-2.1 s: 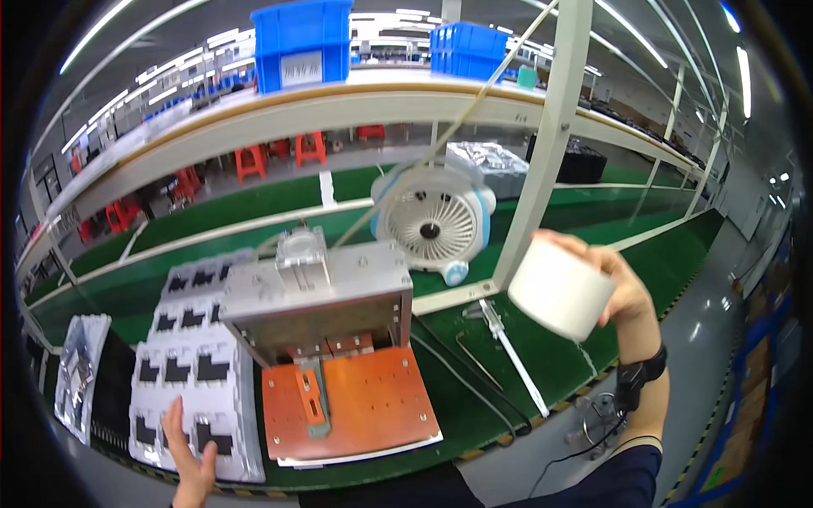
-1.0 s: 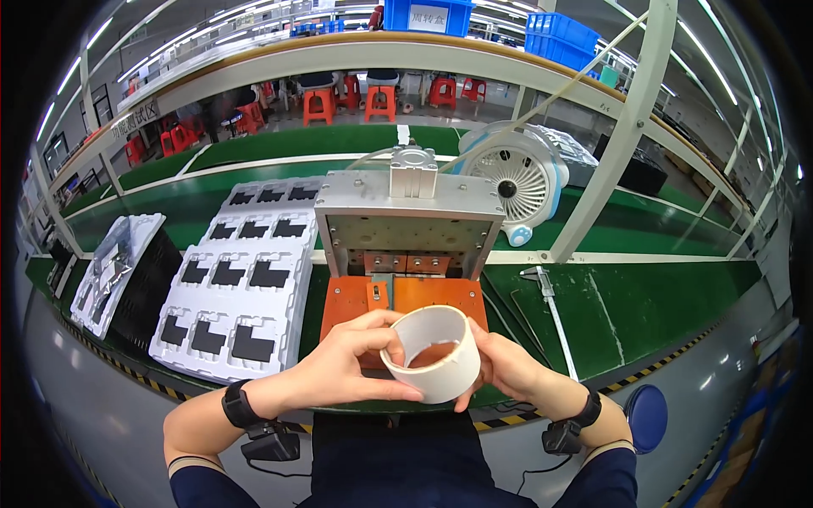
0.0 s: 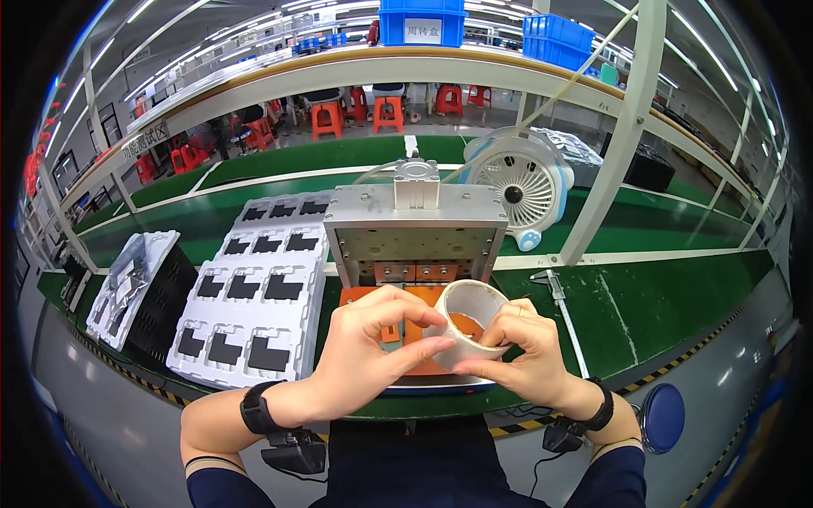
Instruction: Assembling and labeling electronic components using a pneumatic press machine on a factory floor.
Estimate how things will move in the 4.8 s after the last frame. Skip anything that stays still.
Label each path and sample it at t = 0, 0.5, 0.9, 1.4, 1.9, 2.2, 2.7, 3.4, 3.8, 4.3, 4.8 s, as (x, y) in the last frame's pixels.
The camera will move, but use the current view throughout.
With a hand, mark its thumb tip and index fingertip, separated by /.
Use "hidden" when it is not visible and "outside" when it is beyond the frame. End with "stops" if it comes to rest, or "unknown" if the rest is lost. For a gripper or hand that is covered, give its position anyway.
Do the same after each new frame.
white tape roll: (471, 325) (484, 311) (472, 322) (468, 327) (491, 306) (477, 329) (522, 308) (613, 123) (577, 34) (578, 60) (571, 59)
larger piece of white tape: hidden hidden hidden hidden (450, 330) (434, 331) (417, 367) (286, 343) (302, 338) (321, 332) (338, 326)
left hand: (439, 344)/(437, 323) (437, 362)/(434, 355) (444, 340)/(436, 328) (424, 326)/(423, 324) (419, 329)/(415, 320) (451, 342)/(454, 265) (410, 364)/(414, 362) (290, 358)/(264, 367) unknown
right hand: (455, 374)/(487, 357) (475, 340)/(502, 335) (452, 375)/(485, 356) (464, 375)/(488, 351) (472, 329)/(474, 293) (470, 323)/(465, 313) (542, 280)/(526, 285) (630, 156)/(623, 130) (594, 47)/(582, 36) (592, 52)/(580, 36) (454, 315)/(423, 279)

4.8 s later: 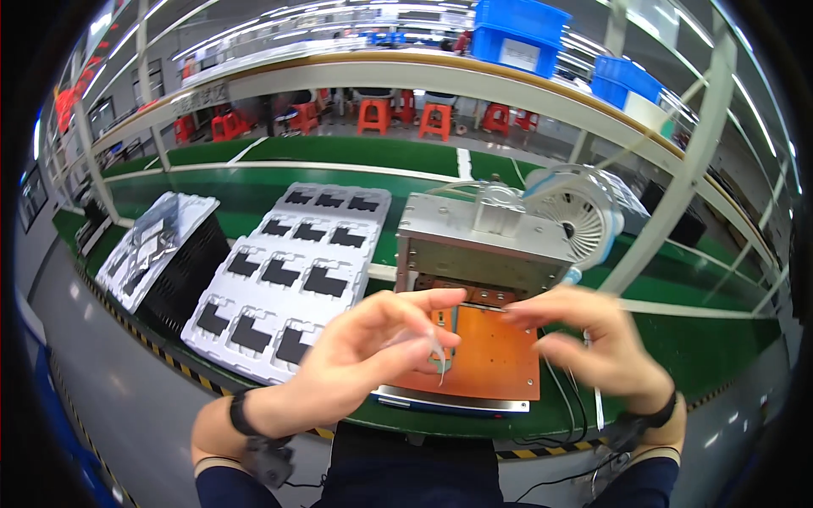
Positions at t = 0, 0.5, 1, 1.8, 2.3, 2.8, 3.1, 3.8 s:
larger piece of white tape: (429, 348) (468, 342) (468, 383) (462, 281) (508, 333) (513, 339) (537, 390) (519, 340)
smaller piece of white tape: hidden hidden hidden (502, 350) (507, 371) (515, 386) (516, 407) (517, 381)
left hand: (424, 346)/(432, 335) (461, 369)/(461, 317) (467, 402)/(480, 362) (473, 395)/(438, 270) (484, 391)/(499, 315) (486, 396)/(504, 324) (494, 416)/(533, 402) (487, 391)/(509, 327)
right hand: (534, 349)/(513, 310) (494, 358)/(482, 346) (494, 384)/(489, 373) (506, 357)/(503, 333) (512, 368)/(541, 293) (516, 389)/(527, 337) (517, 409)/(532, 354) (523, 387)/(527, 342)

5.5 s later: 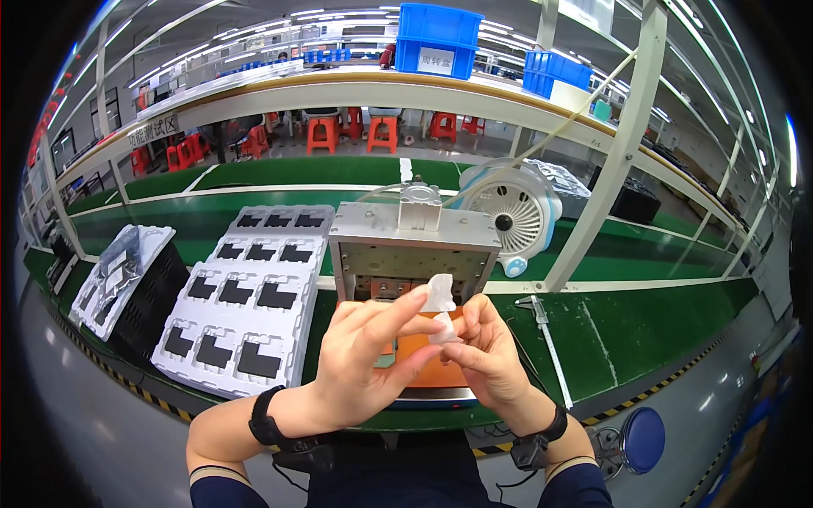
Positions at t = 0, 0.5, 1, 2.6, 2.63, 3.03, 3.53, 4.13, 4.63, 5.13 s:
larger piece of white tape: (438, 293) (455, 311) (421, 280) (421, 280) (421, 280) (433, 288) (455, 312) (436, 312) (433, 303) (404, 276)
smaller piece of white tape: (443, 330) (449, 339) (450, 346) (445, 345) (445, 345) (450, 356) (450, 347) (441, 335) (447, 320) (436, 324)
left hand: (428, 351)/(425, 296) (435, 356)/(436, 306) (436, 343)/(411, 266) (434, 350)/(410, 262) (433, 350)/(409, 262) (446, 359)/(422, 267) (445, 367)/(441, 307) (426, 345)/(418, 311) (425, 339)/(409, 306) (425, 338)/(378, 260)
right hand: (449, 348)/(473, 323) (458, 337)/(466, 322) (466, 340)/(469, 326) (452, 361)/(466, 328) (453, 362)/(466, 329) (459, 357)/(467, 332) (463, 335)/(470, 322) (450, 342)/(463, 322) (453, 325)/(465, 316) (441, 330)/(454, 320)

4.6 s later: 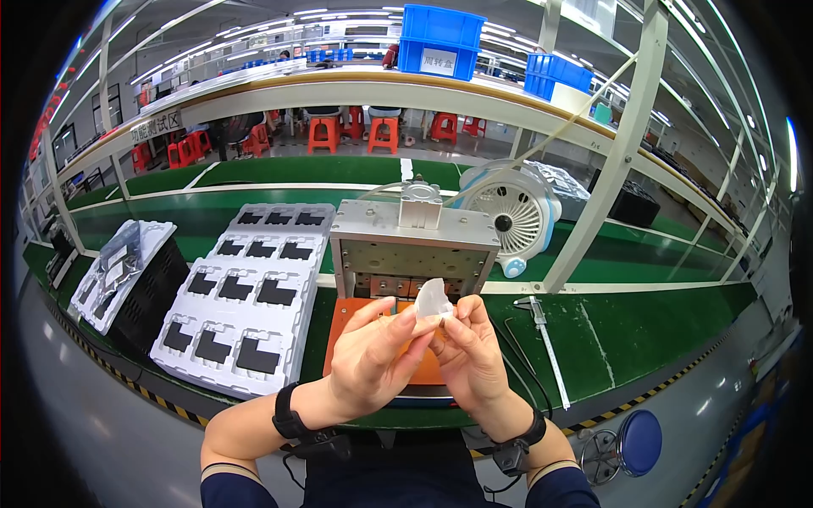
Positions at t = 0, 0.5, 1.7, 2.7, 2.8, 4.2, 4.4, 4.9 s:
larger piece of white tape: (432, 298) (404, 272) (398, 276) (436, 301) (450, 313) (444, 322) (450, 359) (442, 328)
smaller piece of white tape: (445, 316) (434, 320) (434, 326) (439, 300) (440, 297) hidden (448, 304) hidden
left hand: (423, 336)/(408, 300) (423, 335)/(378, 256) (417, 338)/(375, 262) (415, 349)/(417, 295) (420, 356)/(429, 305) (425, 336)/(429, 321) (421, 368)/(435, 360) (421, 331)/(423, 322)
right hand: (451, 322)/(463, 313) (439, 327)/(452, 317) (451, 331)/(456, 314) (489, 315)/(462, 299) (487, 326)/(464, 301) (456, 329)/(472, 322) (481, 312)/(471, 314) (444, 344)/(462, 322)

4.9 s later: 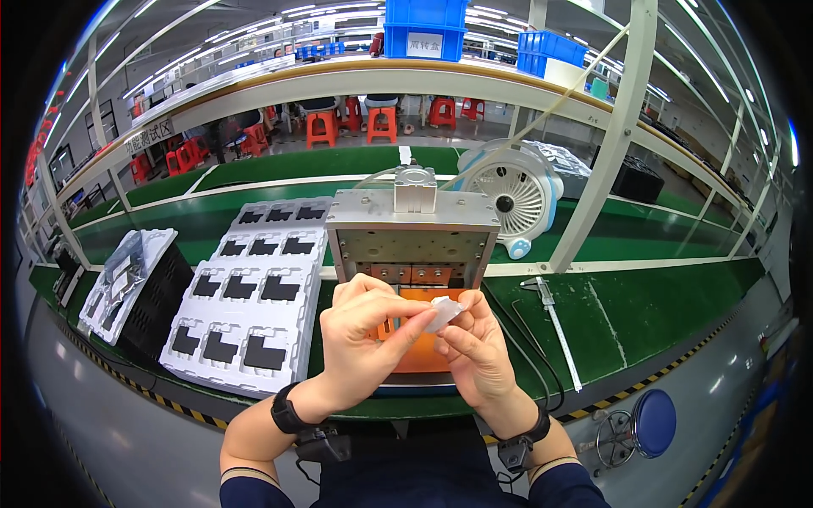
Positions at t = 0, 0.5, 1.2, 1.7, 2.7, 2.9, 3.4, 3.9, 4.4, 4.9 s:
larger piece of white tape: (443, 314) (453, 307) (449, 320) (452, 336) (449, 327) (447, 334) (439, 340) (449, 340) (449, 333) (441, 334)
left hand: (421, 318)/(423, 309) (424, 317)/(428, 283) (427, 340)/(437, 328) (432, 343)/(439, 328) (425, 344)/(411, 320) (427, 352)/(416, 333) (431, 355)/(433, 339) (432, 356)/(424, 346) (434, 356)/(435, 342) (437, 355)/(434, 339)
right hand: (446, 330)/(465, 307) (449, 318)/(465, 306) (460, 323)/(461, 307) (460, 323)/(462, 311) (457, 328)/(459, 309) (458, 335)/(461, 307) (446, 343)/(452, 315) (463, 344)/(460, 316) (459, 342)/(462, 312) (447, 347)/(460, 314)

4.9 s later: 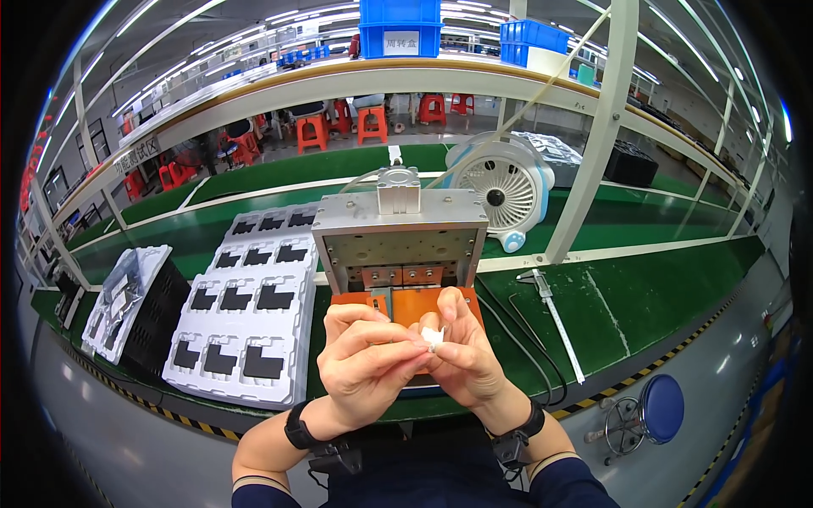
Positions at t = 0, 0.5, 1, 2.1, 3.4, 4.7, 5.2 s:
larger piece of white tape: (432, 337) (430, 337) (415, 333) (437, 335) (456, 337) (486, 342) (482, 338)
left hand: (429, 358)/(424, 343) (416, 349)/(426, 327) (411, 335)/(420, 319) (428, 348)/(427, 331) (266, 340)/(273, 333) (246, 313)/(254, 293) (231, 292)/(235, 276)
right hand: (438, 350)/(450, 315) (433, 344)/(449, 314) (430, 327)/(442, 316) (445, 318)/(435, 315) (460, 322)/(459, 305) (485, 340)/(493, 335) (482, 332)/(490, 330)

